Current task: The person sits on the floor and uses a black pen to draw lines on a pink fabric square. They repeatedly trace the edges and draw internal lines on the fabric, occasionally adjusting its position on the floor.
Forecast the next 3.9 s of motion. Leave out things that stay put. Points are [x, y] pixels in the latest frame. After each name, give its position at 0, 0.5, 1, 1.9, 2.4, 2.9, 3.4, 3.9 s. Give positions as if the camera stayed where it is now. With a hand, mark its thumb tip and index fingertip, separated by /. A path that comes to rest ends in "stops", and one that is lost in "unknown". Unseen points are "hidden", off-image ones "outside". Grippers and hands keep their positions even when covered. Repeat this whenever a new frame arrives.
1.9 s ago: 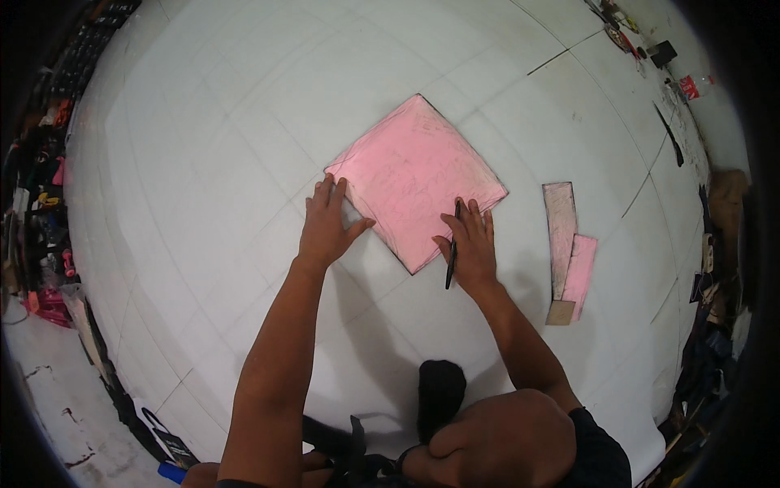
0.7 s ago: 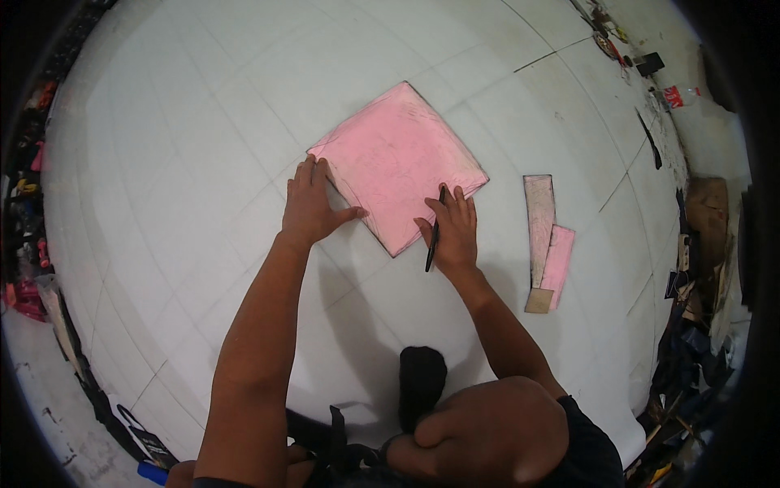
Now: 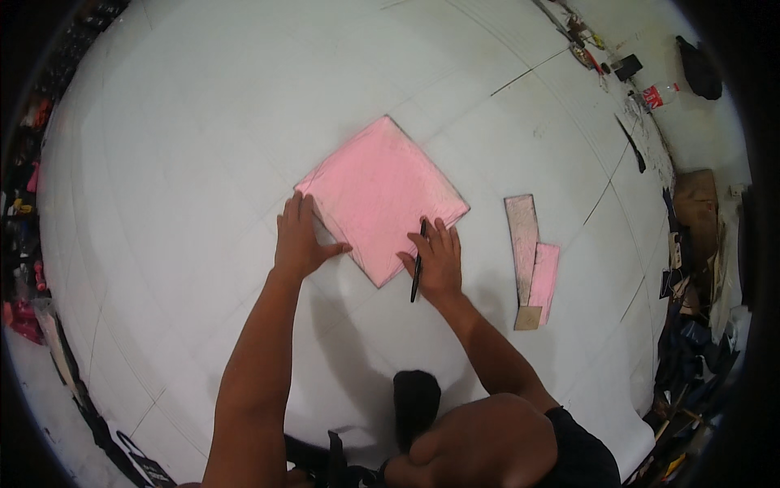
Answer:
black pen: [418, 261] [419, 261] [417, 261] [416, 262] [424, 113] [404, 116] [476, 207] [488, 218]
right hand: [401, 254]/[412, 235] [404, 253]/[413, 235] [402, 256]/[412, 237] [404, 254]/[413, 235] [405, 118]/[403, 115] [392, 119]/[390, 117] [458, 200]/[457, 195] [472, 216]/[470, 211]

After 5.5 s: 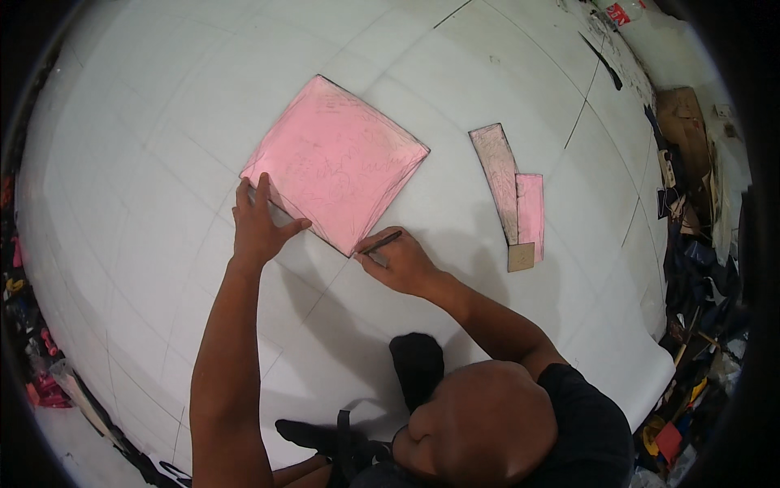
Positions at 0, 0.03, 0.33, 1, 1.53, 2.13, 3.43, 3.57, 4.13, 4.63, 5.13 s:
pink fabric square: [335, 163] [335, 163] [335, 163] [335, 163] [335, 163] [327, 168] [407, 82] stops
black pen: [379, 243] [378, 245] [376, 247] [456, 131] [365, 242] [483, 203] [439, 185] [436, 184] [443, 185] [437, 187] [433, 186]
stack of pink and brown pattern strips: [512, 198] [512, 198] [512, 198] [512, 198] [512, 198] [523, 193] [537, 201] stops
left hand: [304, 224]/[260, 174] [305, 224]/[261, 174] [304, 223]/[261, 173] [301, 225]/[259, 174] [301, 224]/[259, 173] [298, 227]/[264, 188] [393, 127]/[353, 92] [393, 127]/[352, 92] [391, 124]/[351, 90] stops
right hand: [363, 257]/[361, 253] [363, 259]/[361, 255] [360, 260]/[360, 257] [434, 147]/[439, 149] [380, 231]/[377, 221] [475, 190]/[485, 179] [426, 172]/[435, 158] [426, 172]/[435, 158] [436, 169]/[438, 157] [434, 176]/[435, 161] [429, 177]/[432, 158]

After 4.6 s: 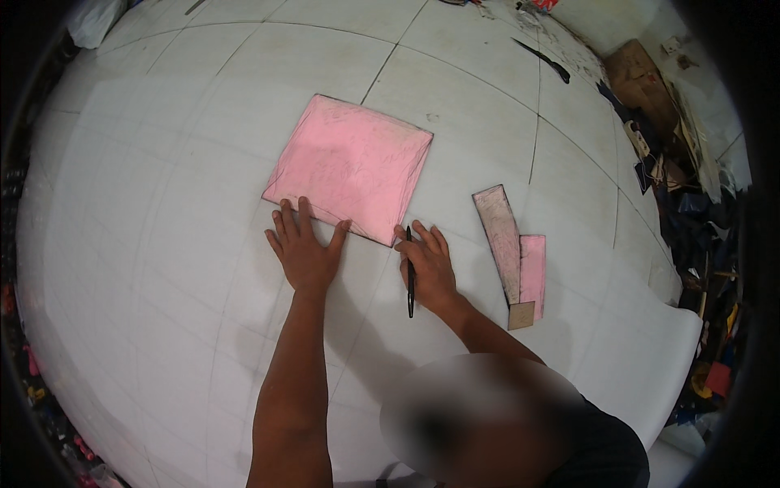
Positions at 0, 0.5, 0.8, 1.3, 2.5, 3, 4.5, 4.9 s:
pink fabric square: [350, 168] [354, 166] [352, 166] [351, 166] [300, 357] stops
black pen: [409, 272] [406, 273] [404, 274] [407, 272] [414, 207] [450, 102] [409, 286] [310, 330]
left hand: [346, 222]/[300, 198] [344, 226]/[298, 200] [352, 232]/[297, 200] [357, 233]/[299, 199] [354, 233]/[295, 199] [354, 233]/[295, 199] [322, 434]/[307, 414] [169, 460]/[167, 460]
right hand: [405, 261]/[401, 248] [400, 264]/[397, 246] [399, 264]/[396, 245] [401, 259]/[398, 243] [398, 230]/[404, 225] [434, 125]/[443, 130] [399, 271]/[398, 265] [289, 337]/[281, 323]

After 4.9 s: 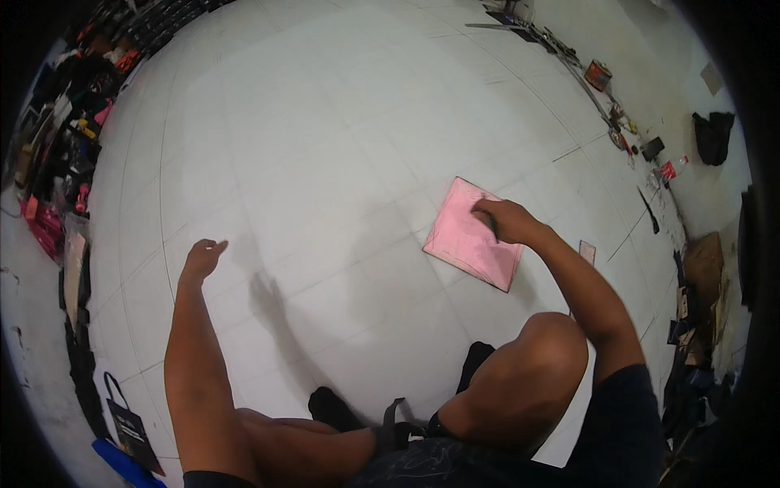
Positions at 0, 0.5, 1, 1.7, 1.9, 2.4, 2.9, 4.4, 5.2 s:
pink fabric square: [473, 238] [473, 238] [473, 238] [473, 238] [473, 238] [473, 238] [473, 238] [476, 234] [364, 188]
black pen: [492, 226] [379, 292] [377, 209] [368, 169] [370, 160] [366, 137] [367, 128] [495, 265] [564, 285]
left hand: [226, 242]/[213, 245] [231, 243]/[222, 246] [219, 257]/[209, 258] [219, 255]/[210, 259] [220, 257]/[210, 260] [220, 257]/[210, 260] [220, 259]/[208, 258] [204, 272]/[196, 281] [192, 350]/[193, 345]
right hand: [480, 220]/[476, 213] [381, 302]/[371, 291] [381, 209]/[369, 199] [377, 169]/[368, 157] [374, 160]/[366, 149] [370, 137]/[363, 124] [366, 132]/[359, 115] [487, 252]/[502, 249] [569, 283]/[575, 274]

